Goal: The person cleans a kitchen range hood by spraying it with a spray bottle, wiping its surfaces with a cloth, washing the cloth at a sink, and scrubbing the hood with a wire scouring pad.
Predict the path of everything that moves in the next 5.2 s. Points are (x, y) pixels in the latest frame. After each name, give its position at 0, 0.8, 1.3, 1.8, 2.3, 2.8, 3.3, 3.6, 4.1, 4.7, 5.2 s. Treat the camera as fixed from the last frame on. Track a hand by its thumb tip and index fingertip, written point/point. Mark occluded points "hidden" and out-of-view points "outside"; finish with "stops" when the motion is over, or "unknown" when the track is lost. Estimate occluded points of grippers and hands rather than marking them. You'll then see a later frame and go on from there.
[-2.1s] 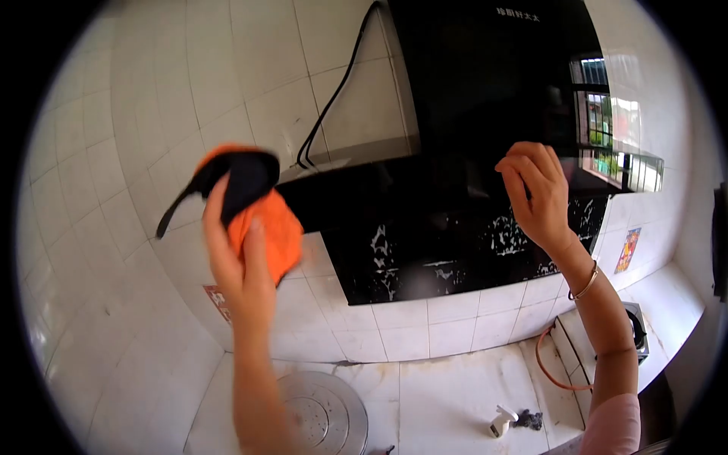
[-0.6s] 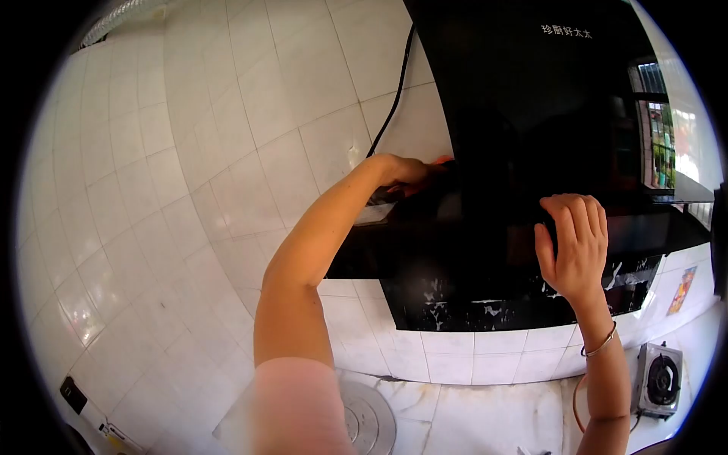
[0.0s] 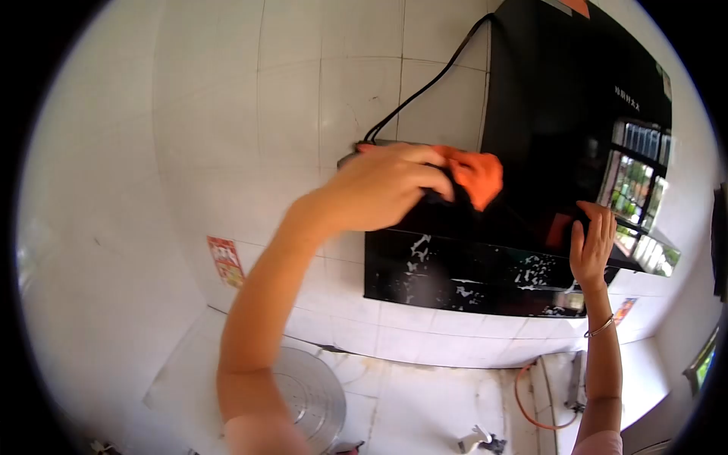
orange and black cloth: (461, 176) (417, 186) (584, 206) (607, 230) (608, 92) (658, 216) (538, 234) (606, 250) (669, 272) (627, 264) (402, 210)
left hand: (411, 183)/(434, 190) (457, 201)/(457, 173) (611, 227)/(616, 215) (614, 245)/(628, 223) (628, 104)/(624, 70) (655, 234)/(658, 224) (546, 230)/(545, 212) (603, 260)/(610, 250) (665, 280)/(673, 274) (626, 275)/(631, 260) (405, 214)/(404, 187)
right hand: (579, 217)/(582, 201) (566, 292)/(578, 265) (589, 366)/(596, 352) (611, 400)/(617, 389) (619, 425)/(624, 418) (605, 445)/(607, 441) outside outside outside (600, 449)/(598, 448) (574, 452)/(578, 446)

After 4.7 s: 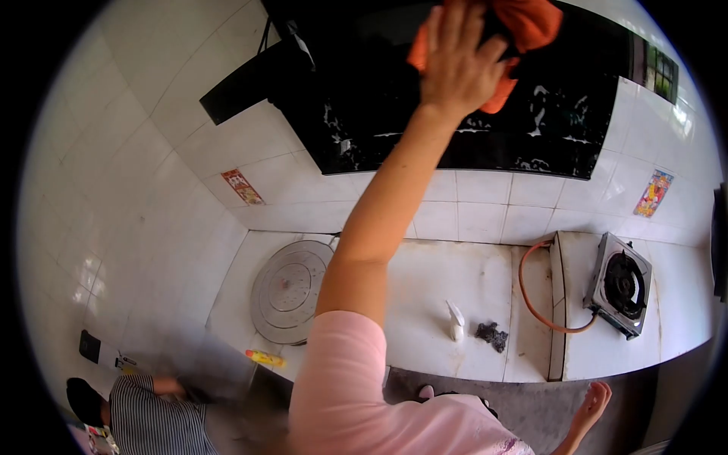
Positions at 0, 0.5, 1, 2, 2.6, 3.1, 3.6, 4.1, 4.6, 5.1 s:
orange and black cloth: (495, 40) (233, 104) (241, 97) (669, 91) (684, 255) (680, 220) (694, 166) hidden (562, 1) (588, 12)
left hand: (509, 57)/(501, 32) (238, 104)/(228, 91) (248, 83)/(235, 78) (670, 98)/(674, 93) (685, 269)/(695, 252) (652, 58)/(647, 37) (635, 22)/(617, 20) outside outside outside
right hand: (595, 387)/(593, 384) (566, 376)/(572, 367) (561, 365)/(568, 357) (625, 402)/(626, 400) (674, 279)/(676, 244) (691, 215)/(676, 203) (706, 164)/(692, 145) unknown

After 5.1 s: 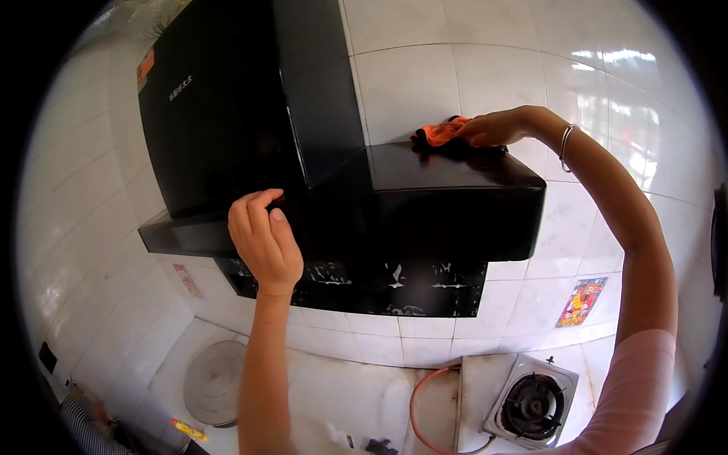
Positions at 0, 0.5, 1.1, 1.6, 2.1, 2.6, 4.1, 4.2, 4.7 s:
orange and black cloth: (449, 136) (459, 138) (507, 92) (499, 184) (502, 168) (510, 254) (390, 145) (400, 143) (371, 151)
right hand: (470, 144)/(456, 139) (489, 124)/(467, 123) (529, 94)/(519, 73) (503, 193)/(498, 179) (508, 149)/(499, 132) (509, 228)/(506, 230) (429, 144)/(426, 147) (431, 142)/(437, 145) (359, 148)/(375, 144)

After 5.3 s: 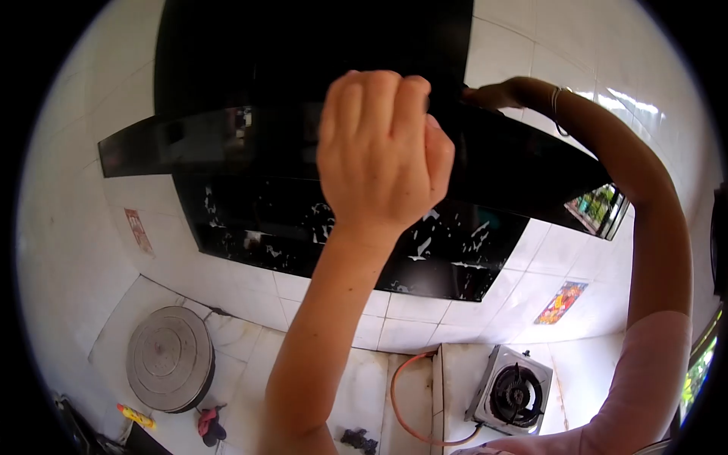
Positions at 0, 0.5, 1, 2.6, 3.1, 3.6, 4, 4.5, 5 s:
orange and black cloth: (468, 94) (490, 139) (515, 124) hidden (508, 82) (496, 17) outside (470, 53) (525, 63)
left hand: (423, 115)/(422, 89) (432, 112)/(420, 83) (437, 114)/(431, 86) unknown
right hand: (451, 102)/(455, 106) (579, 122)/(544, 134) (544, 121)/(531, 138) unknown

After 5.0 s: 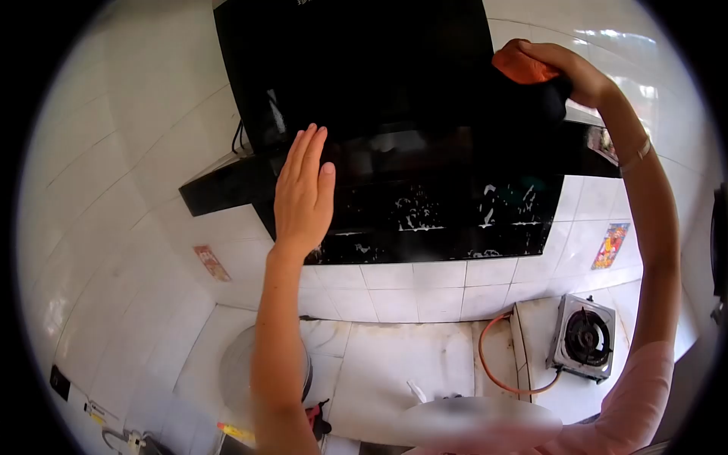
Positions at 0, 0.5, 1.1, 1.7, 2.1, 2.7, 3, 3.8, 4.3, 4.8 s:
orange and black cloth: (529, 77) (302, 136) (556, 135) (325, 119) (249, 45) outside (228, 52) (538, 82) (268, 121) (291, 105)
left hand: (329, 160)/(323, 128) (218, 168)/(226, 154) (219, 169)/(231, 159) (223, 170)/(227, 162) (224, 172)/(226, 162) (227, 170)/(226, 160) (223, 172)/(225, 160) (216, 183)/(220, 167) (206, 363)/(215, 354) (256, 379)/(268, 378)
right hand: (528, 39)/(504, 52) (265, 164)/(274, 150) (541, 98)/(534, 89) (320, 151)/(323, 119) (240, 64)/(245, 35) outside (225, 75)/(233, 44) (538, 97)/(537, 80) (265, 133)/(269, 116) (265, 89)/(262, 94)

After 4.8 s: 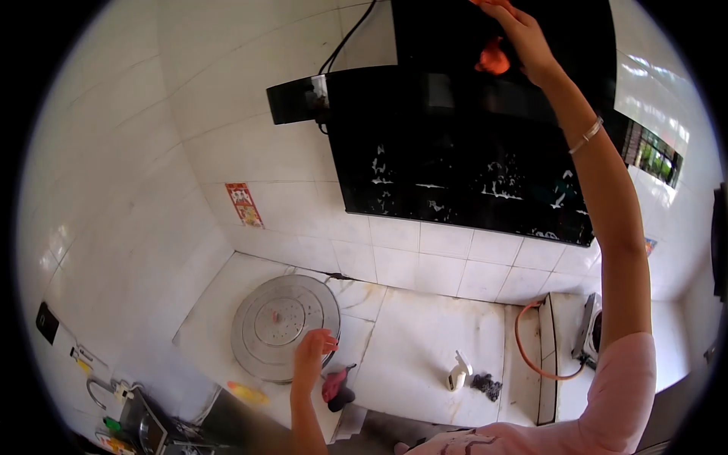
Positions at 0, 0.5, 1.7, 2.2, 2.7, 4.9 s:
orange and black cloth: (491, 34) (423, 51) hidden hidden (359, 112) (563, 228)
left hand: (317, 330)/(328, 330) (344, 367)/(349, 367) unknown
right hand: (475, 9)/(460, 12) (411, 60)/(417, 55) unknown

